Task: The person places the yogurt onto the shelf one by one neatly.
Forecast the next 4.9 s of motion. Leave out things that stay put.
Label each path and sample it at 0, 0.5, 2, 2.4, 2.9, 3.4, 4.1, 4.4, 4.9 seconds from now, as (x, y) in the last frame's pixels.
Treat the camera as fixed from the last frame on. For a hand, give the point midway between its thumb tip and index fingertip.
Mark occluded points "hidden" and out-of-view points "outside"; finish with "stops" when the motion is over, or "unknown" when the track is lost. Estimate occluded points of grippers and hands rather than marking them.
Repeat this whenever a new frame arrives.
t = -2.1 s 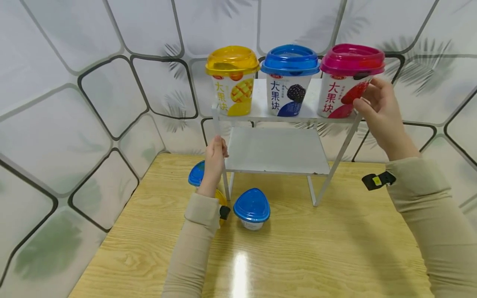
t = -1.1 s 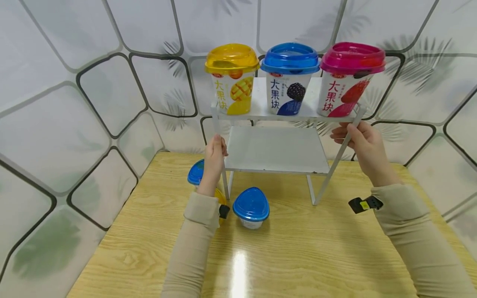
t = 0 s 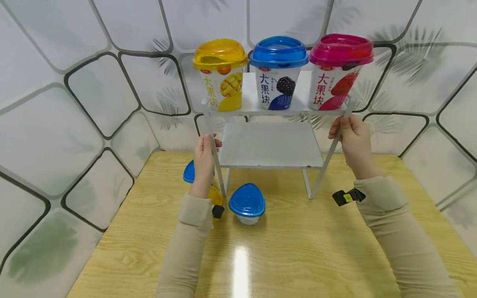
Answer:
left hand: (213, 136) (211, 150) (253, 189) (255, 192) (256, 192) (257, 193) (256, 195) (252, 189) (253, 195)

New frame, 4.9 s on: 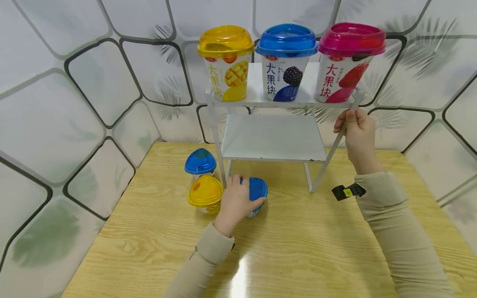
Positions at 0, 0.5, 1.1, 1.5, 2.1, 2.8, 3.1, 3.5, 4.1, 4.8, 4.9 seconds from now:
left hand: (256, 188) (257, 188) (257, 191) (257, 193) (252, 190) (247, 192) (246, 194) (248, 196) (252, 197) stops

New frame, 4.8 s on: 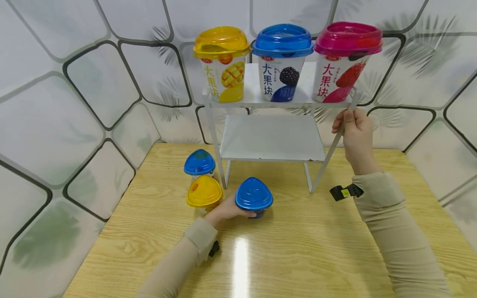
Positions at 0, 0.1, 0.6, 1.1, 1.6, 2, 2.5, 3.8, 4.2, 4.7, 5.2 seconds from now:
blue-lidded blackberry yogurt cup: (254, 198) (254, 198) (257, 197) (261, 194) (261, 182) (252, 168) (242, 149) (255, 134) (255, 134) (258, 133) (276, 133)
left hand: (254, 197) (254, 197) (256, 197) (260, 193) (261, 181) (252, 168) (242, 152) (251, 133) (250, 135) (252, 138) (268, 137)

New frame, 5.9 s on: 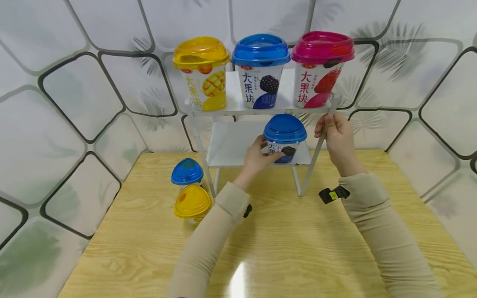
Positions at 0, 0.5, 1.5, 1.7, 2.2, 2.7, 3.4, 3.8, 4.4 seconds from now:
blue-lidded blackberry yogurt cup: (284, 138) (294, 139) (300, 137) stops
left hand: (276, 143) (286, 143) (292, 141) (293, 141) (295, 140) (284, 150) (214, 182) (177, 191) (177, 199)

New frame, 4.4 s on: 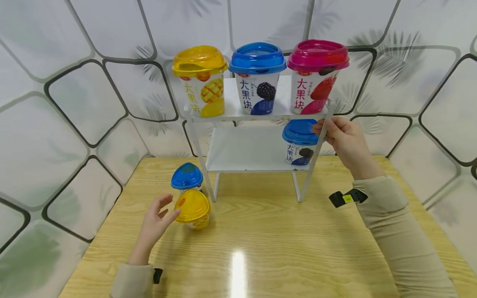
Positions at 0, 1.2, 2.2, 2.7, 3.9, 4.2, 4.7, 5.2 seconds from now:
yellow-lidded mango yogurt cup: (193, 209) (192, 209) (198, 207) (204, 207) (248, 161) (250, 152) (251, 147) (256, 144)
left hand: (176, 202) (190, 212) (201, 207) (208, 205) (250, 162) (251, 153) (248, 147) (253, 146)

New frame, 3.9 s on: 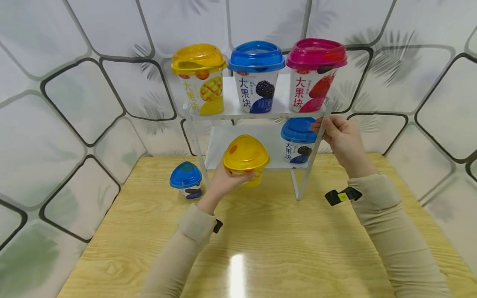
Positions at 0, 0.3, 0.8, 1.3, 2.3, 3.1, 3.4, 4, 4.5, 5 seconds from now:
yellow-lidded mango yogurt cup: (247, 160) (249, 151) (250, 146) (255, 142) (260, 140) stops
left hand: (249, 160) (250, 152) (247, 146) (251, 144) (257, 143) (252, 148) (251, 154) (246, 179) (225, 190) (199, 194)

